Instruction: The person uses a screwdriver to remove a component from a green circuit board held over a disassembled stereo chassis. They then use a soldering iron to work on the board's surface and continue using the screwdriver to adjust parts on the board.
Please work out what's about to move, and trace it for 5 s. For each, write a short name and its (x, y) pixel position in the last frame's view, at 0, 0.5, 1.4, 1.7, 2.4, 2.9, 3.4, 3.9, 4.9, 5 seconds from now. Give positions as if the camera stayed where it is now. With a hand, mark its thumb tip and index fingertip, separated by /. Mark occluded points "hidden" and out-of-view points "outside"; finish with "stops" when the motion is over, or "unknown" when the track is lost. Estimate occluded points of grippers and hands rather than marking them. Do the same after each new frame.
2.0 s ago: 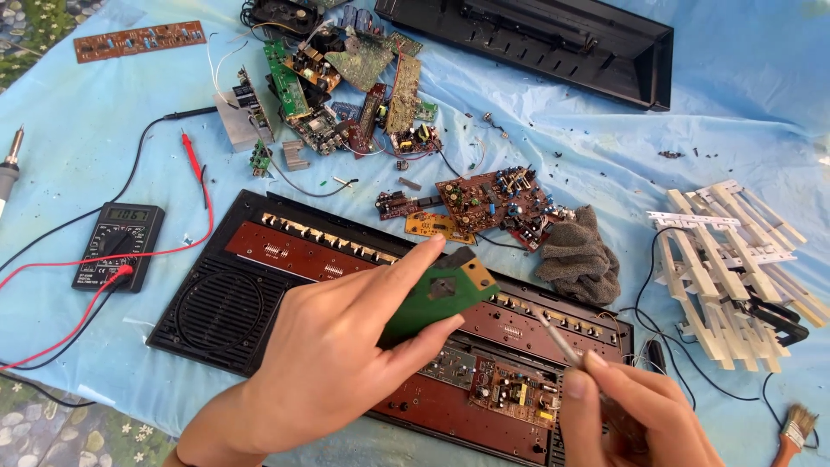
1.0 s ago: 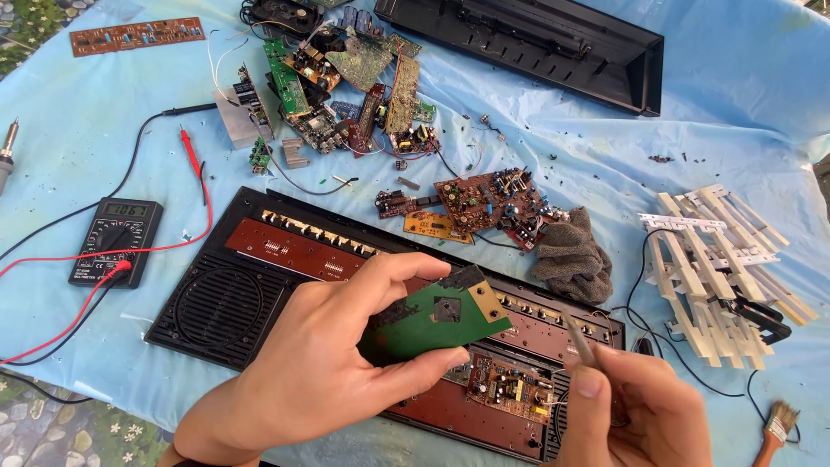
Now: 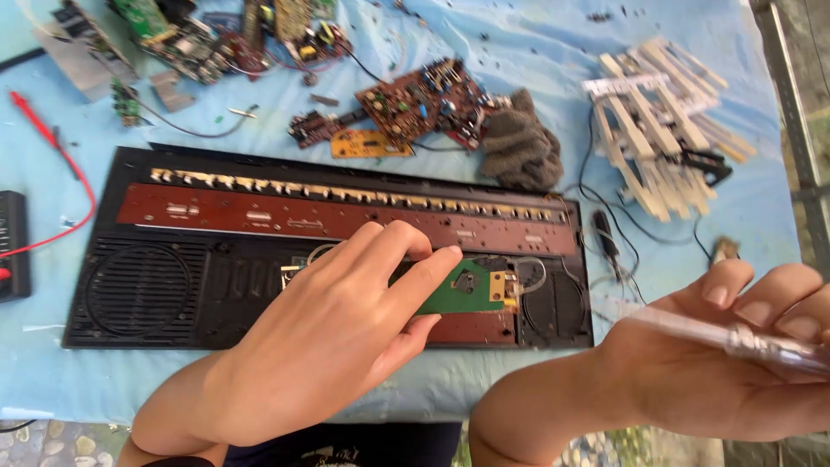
long green circuit board: (441, 288) (520, 420) (469, 389) (467, 385) (439, 389) stops
clear-handled screwdriver with brass cap: (737, 342) (721, 450) (553, 361) (554, 357) (557, 356) (554, 354) (562, 362) (553, 353) stops
left hand: (424, 310)/(447, 262) (447, 410)/(490, 416) (457, 402)/(464, 399) (450, 405)/(472, 393) (453, 444)/(471, 395) (457, 438)/(471, 395) stops
right hand: outside/(782, 342) outside/(760, 436) (597, 361)/(584, 341) (595, 354)/(581, 334) (596, 349)/(563, 354) (593, 346)/(560, 353) (601, 359)/(568, 356) (589, 343)/(557, 350) stops

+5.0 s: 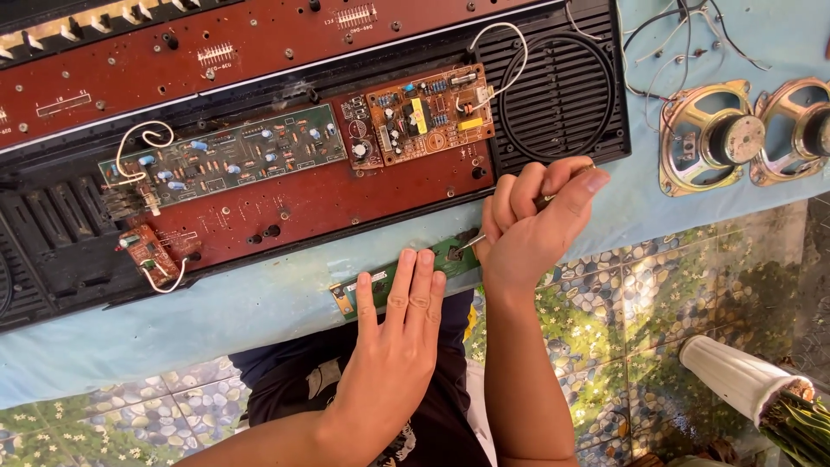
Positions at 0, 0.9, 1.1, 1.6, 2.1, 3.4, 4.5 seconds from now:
clear-handled screwdriver with brass cap: (537, 204) (563, 216) (558, 218) (555, 218) (552, 215) (548, 215) (544, 205)
right hand: (601, 177)/(547, 196) (633, 214)/(573, 213) (631, 209)/(572, 211) (627, 210)/(567, 212) (629, 207)/(569, 209) (619, 209)/(562, 210) (613, 186)/(556, 195)

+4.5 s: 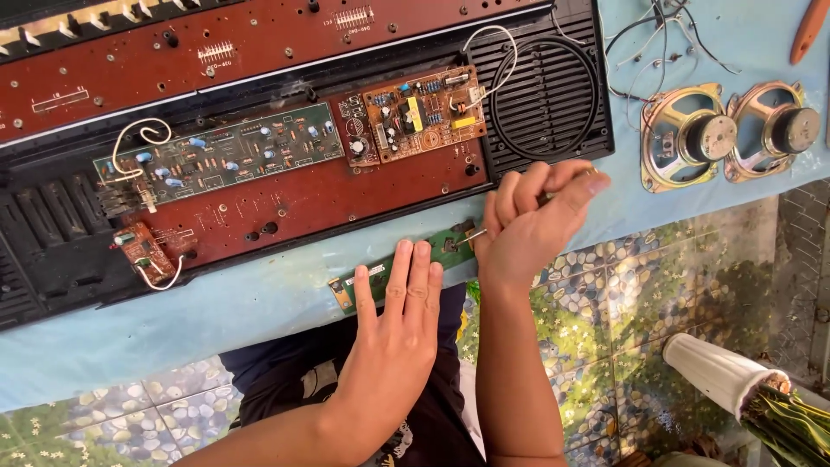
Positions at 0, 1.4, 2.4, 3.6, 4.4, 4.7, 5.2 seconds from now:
clear-handled screwdriver with brass cap: (538, 201) (538, 205) (542, 202) (524, 188) (528, 196) (511, 200) (559, 217)
right hand: (602, 182)/(549, 192) (604, 188)/(547, 201) (614, 194)/(555, 198) (583, 153)/(533, 180) (589, 169)/(538, 187) (561, 165)/(515, 192) (627, 216)/(575, 209)

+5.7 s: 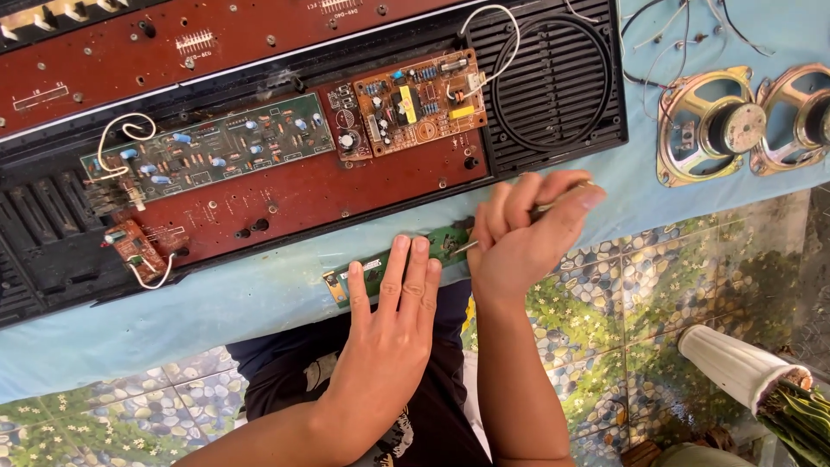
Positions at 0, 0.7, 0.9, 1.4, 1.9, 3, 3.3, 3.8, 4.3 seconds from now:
long green circuit board: (386, 266) (387, 267) (388, 266) (387, 265) (388, 265) (430, 259) (407, 289) hidden hidden
clear-handled screwdriver with brass cap: (534, 213) (539, 200) (533, 198) (561, 209) (546, 203) (643, 311) (533, 268) hidden hidden
left hand: (423, 318)/(438, 261) (424, 317)/(438, 260) (422, 316)/(437, 261) (418, 315)/(438, 260) (420, 314)/(438, 259) (410, 289)/(415, 260) (399, 282)/(394, 252) unknown
right hand: (597, 196)/(540, 205) (601, 178)/(547, 191) (590, 168)/(537, 190) (637, 204)/(574, 200) (609, 188)/(550, 193) (749, 315)/(687, 286) (515, 258)/(502, 236) unknown

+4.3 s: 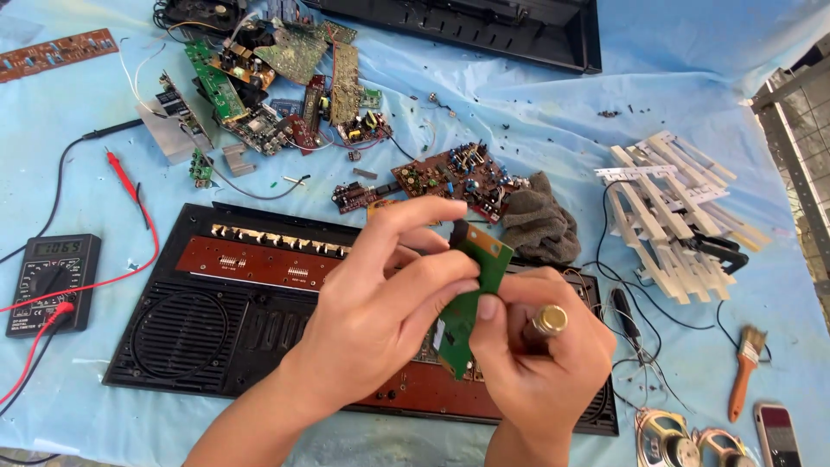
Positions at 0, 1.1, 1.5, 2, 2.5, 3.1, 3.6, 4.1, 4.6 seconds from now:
long green circuit board: (469, 300) (490, 310) (492, 324) (474, 319) (475, 324) (494, 323) (484, 294) (499, 302) (493, 306)
clear-handled screwdriver with brass cap: (539, 332) (562, 328) (560, 340) (548, 388) (541, 364) (564, 322) (555, 321) (543, 308) (555, 286)
left hand: (461, 278)/(467, 272) (478, 275)/(496, 276) (479, 288)/(491, 271) (445, 306)/(448, 298) (455, 303)/(457, 287) (486, 291)/(471, 258) (470, 291)/(480, 268) (479, 296)/(476, 291) (472, 285)/(489, 273)
right hand: (487, 290)/(488, 298) (513, 294)/(512, 297) (515, 307)/(506, 308) (529, 351)/(503, 337) (508, 327)/(506, 330) (519, 294)/(510, 301) (496, 307)/(497, 301) (492, 326)/(475, 253) (514, 311)/(490, 239)

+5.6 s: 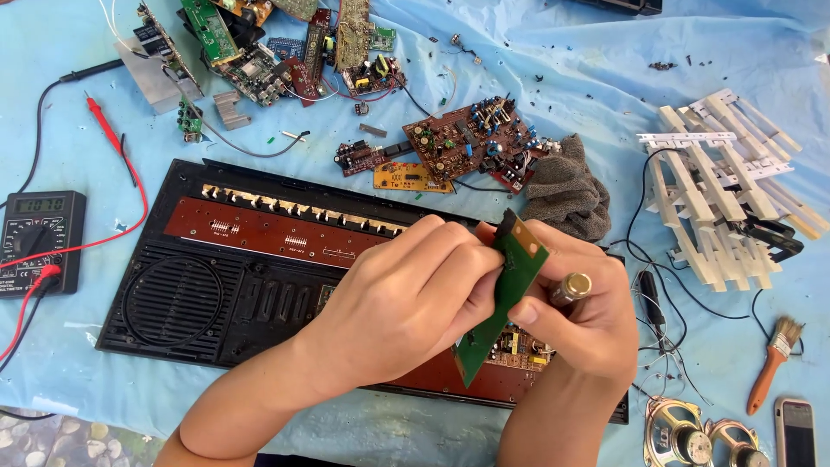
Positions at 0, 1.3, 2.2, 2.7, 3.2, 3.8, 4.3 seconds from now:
long green circuit board: (501, 298) (497, 298) (497, 322) (502, 322) (514, 321) (529, 290) (512, 269)
clear-handled screwdriver with brass cap: (563, 294) (563, 281) (557, 287) (568, 295) (583, 296) (600, 265) (573, 246)
left hand: (491, 260)/(480, 272) (469, 268)/(497, 245) (466, 255)/(459, 266) (472, 269)/(466, 273) (498, 278)/(502, 269) (434, 238)/(412, 236) (131, 447)/(200, 413)
right hand: (516, 301)/(524, 310) (520, 296)/(489, 256) (522, 298)/(474, 271) (529, 308)/(499, 286) (540, 300)/(493, 251) (559, 278)/(515, 215) (538, 243)/(505, 196)

